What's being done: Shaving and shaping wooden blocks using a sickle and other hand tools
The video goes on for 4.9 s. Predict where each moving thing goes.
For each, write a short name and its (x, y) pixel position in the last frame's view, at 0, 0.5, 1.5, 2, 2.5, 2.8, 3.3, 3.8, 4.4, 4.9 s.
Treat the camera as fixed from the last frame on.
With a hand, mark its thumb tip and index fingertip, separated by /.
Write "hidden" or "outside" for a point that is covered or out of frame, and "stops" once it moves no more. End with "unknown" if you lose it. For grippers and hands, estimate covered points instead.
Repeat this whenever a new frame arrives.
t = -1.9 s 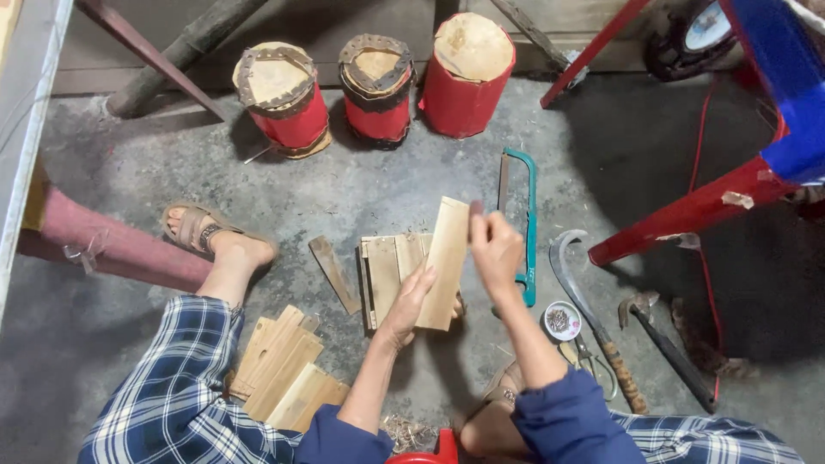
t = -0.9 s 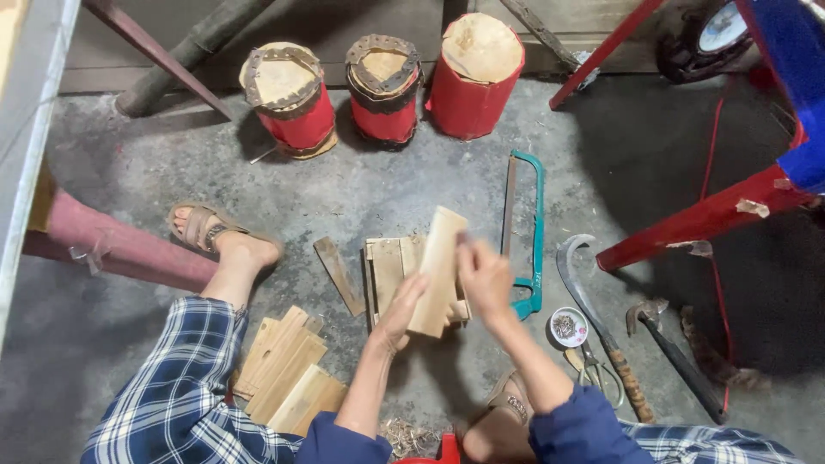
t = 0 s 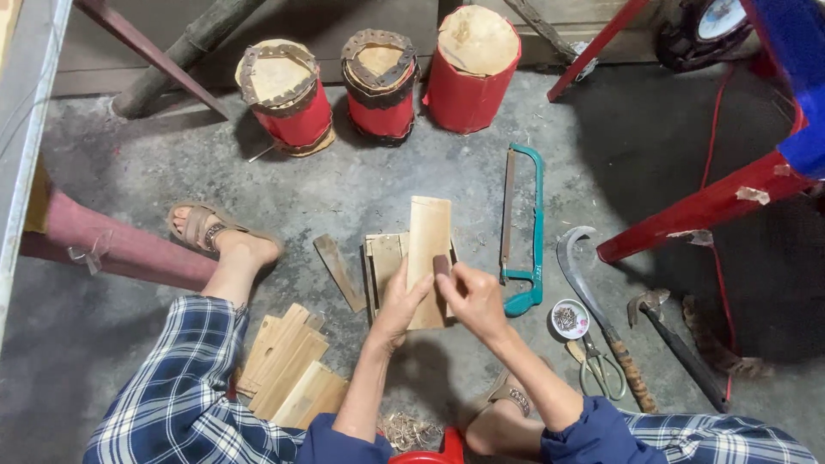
light wooden plank: (428, 260) (442, 275) (438, 278) (445, 286) (444, 289) (422, 270) (430, 273) (436, 289) (416, 275) (429, 293)
small reddish-brown sandpaper piece: (441, 267) (464, 248) (456, 258) (490, 234) (489, 234) (433, 274) (446, 264) (475, 243) (426, 270) (467, 245)
left hand: (435, 272)/(420, 245) (457, 292)/(434, 254) (443, 295)/(436, 257) (449, 303)/(449, 268) (449, 308)/(447, 272) (418, 277)/(412, 253) (428, 285)/(421, 258) (441, 297)/(437, 267) (419, 284)/(413, 257) (428, 305)/(427, 276)
right hand: (436, 278)/(454, 293) (456, 255)/(465, 275) (452, 262)/(466, 280) (489, 237)/(491, 257) (489, 236)/(485, 256) (429, 278)/(442, 296) (445, 267)/(454, 284) (477, 246)/(483, 264) (427, 276)/(438, 291) (468, 249)/(472, 268)

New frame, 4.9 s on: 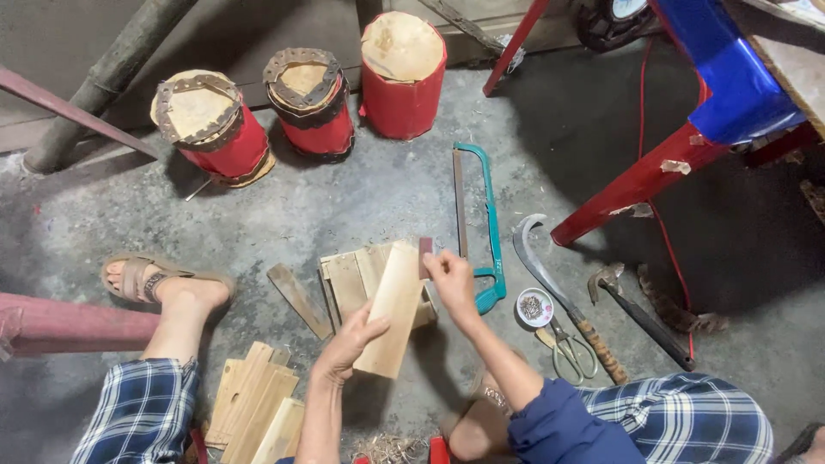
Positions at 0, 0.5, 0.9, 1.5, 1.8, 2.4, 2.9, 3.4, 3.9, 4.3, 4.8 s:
light wooden plank: (392, 309) (376, 291) (378, 294) (368, 306) (373, 312) (369, 308) (351, 285) (358, 277) (366, 275) (366, 278) (367, 284)
small reddish-brown sandpaper piece: (425, 253) (391, 283) (390, 287) (402, 263) (412, 256) (449, 242) (413, 241) (400, 249) (400, 267) (528, 278) (440, 286)
left hand: (392, 322)/(388, 291) (380, 301)/(373, 274) (377, 303)/(370, 280) (364, 311)/(368, 295) (372, 319)/(378, 300) (364, 315)/(374, 295) (348, 293)/(349, 273) (352, 281)/(356, 263) (365, 279)/(379, 271) (351, 274)/(378, 274) (358, 284)/(372, 280)
right hand: (427, 257)/(434, 274) (386, 291)/(399, 303) (387, 289)/(402, 304) (400, 266)/(404, 284) (408, 260)/(417, 281) (446, 242)/(450, 265) (412, 246)/(423, 264) (397, 252)/(405, 267) (391, 271)/(403, 288) (540, 270)/(532, 273) (440, 290)/(444, 304)

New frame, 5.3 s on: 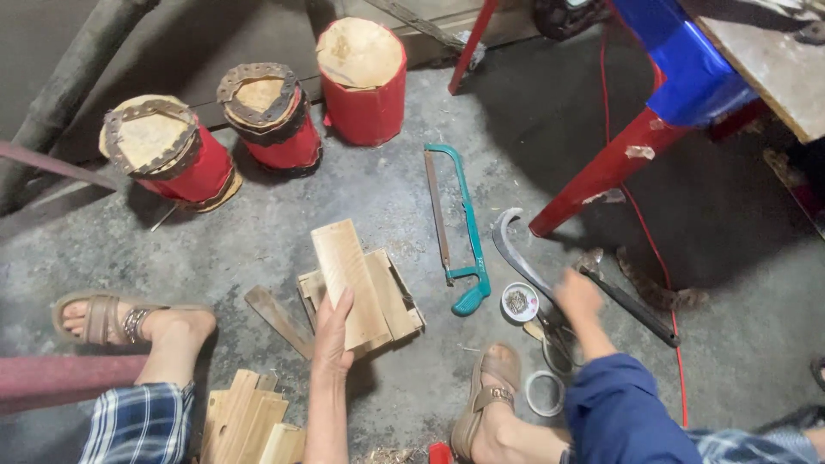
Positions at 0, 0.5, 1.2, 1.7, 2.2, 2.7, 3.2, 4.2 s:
light wooden plank: (351, 286) (342, 281) (333, 275) (337, 286) (331, 293) (342, 301) (334, 290) (342, 296)
sickle with long wooden handle: (561, 299) (565, 307) (444, 258) (436, 267) (429, 281) (444, 256) (435, 278) (432, 280)
left hand: (350, 289)/(343, 274) (344, 285)/(328, 264) (306, 289)/(297, 268) (312, 299)/(306, 273) (315, 312)/(303, 290) (331, 306)/(319, 272) (321, 302)/(317, 274) (329, 310)/(349, 320)
right hand: (558, 286)/(564, 280) (572, 314)/(577, 306) (460, 259)/(468, 261) (456, 269)/(472, 268) (449, 287)/(467, 277) (455, 264)/(470, 260) (451, 289)/(466, 281) (447, 287)/(462, 278)

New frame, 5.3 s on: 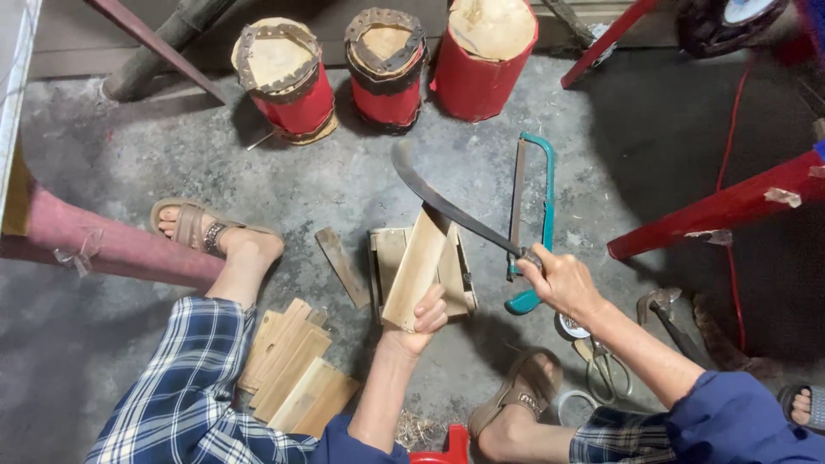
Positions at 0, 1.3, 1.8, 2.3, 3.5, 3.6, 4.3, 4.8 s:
light wooden plank: (416, 267) (389, 257) (335, 291) (349, 268) stops
sickle with long wooden handle: (523, 254) (502, 276) (527, 218) (518, 225) (524, 251) (513, 258) (503, 272) (498, 282)
light wooden plank: (313, 397) (313, 397) (313, 397) (313, 397) (347, 251) (356, 246) (389, 238) (388, 253)
left hand: (409, 273)/(424, 281) (400, 267)/(406, 281) (336, 289)/(325, 280) (307, 318)/(280, 311) (323, 239)/(331, 236) (335, 238)/(338, 235) (388, 234)/(384, 218) (394, 241)/(381, 224)
right hand: (519, 266)/(535, 267) (505, 288)/(515, 281) (526, 222)/(539, 242) (518, 231)/(534, 250) (524, 258)/(533, 269) (518, 268)/(523, 277) (503, 281)/(516, 281) (498, 293)/(515, 288)

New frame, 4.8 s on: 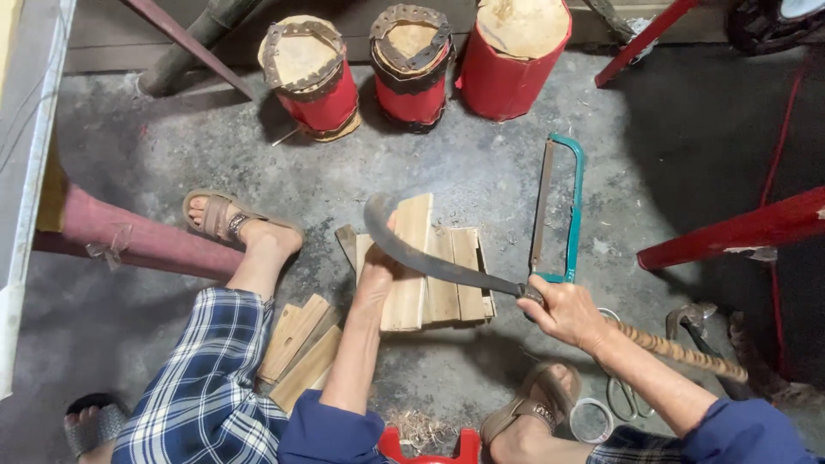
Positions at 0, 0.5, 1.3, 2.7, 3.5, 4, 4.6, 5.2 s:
sickle with long wooden handle: (521, 290) (540, 260) (503, 322) (517, 301) (525, 293) (519, 304) (525, 291) (536, 275)
light wooden plank: (407, 262) (426, 288) (394, 284) (413, 285) (410, 285) (410, 283) (415, 283) (421, 292)
left hand: (415, 244)/(403, 225) (418, 254)/(411, 225) (383, 269)/(409, 285) (411, 271)/(427, 286) (430, 293)/(430, 281) (422, 266)/(412, 296) (422, 268)/(429, 254) (427, 267)/(439, 262)
right hand: (519, 301)/(537, 297) (535, 271)/(553, 277) (504, 334)/(520, 325) (514, 309)/(534, 305) (524, 306)/(542, 301) (518, 312)/(536, 303) (524, 302)/(546, 297) (532, 290)/(552, 287)

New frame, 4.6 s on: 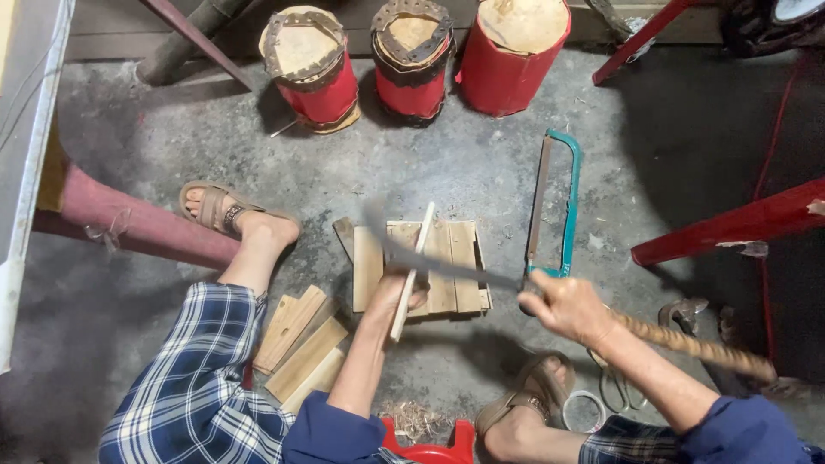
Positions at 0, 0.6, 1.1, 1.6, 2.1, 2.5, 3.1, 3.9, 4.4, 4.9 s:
sickle with long wooden handle: (521, 285) (532, 269) (541, 253) (547, 247) (548, 253) (530, 289) (540, 264) (526, 293) (517, 285) (535, 256)
light wooden plank: (412, 272) (417, 280) (419, 275) (393, 247) (428, 240) (418, 241) (436, 259) (426, 255) (414, 258) (415, 269)
left hand: (420, 260)/(426, 247) (424, 259)/(436, 255) (422, 249)/(432, 233) (396, 248)/(406, 240) (425, 257)/(419, 226) (419, 256)/(425, 263) (435, 258)/(452, 262) (419, 265)/(428, 277) (411, 262)/(409, 262) (414, 255)/(409, 239)
right hand: (520, 296)/(541, 290) (527, 283)/(548, 281) (540, 262)/(556, 273) (550, 255)/(566, 275) (549, 263)/(566, 277) (528, 302)/(545, 298) (534, 284)/(553, 284) (521, 300)/(538, 296) (511, 291)/(530, 287) (531, 261)/(554, 261)

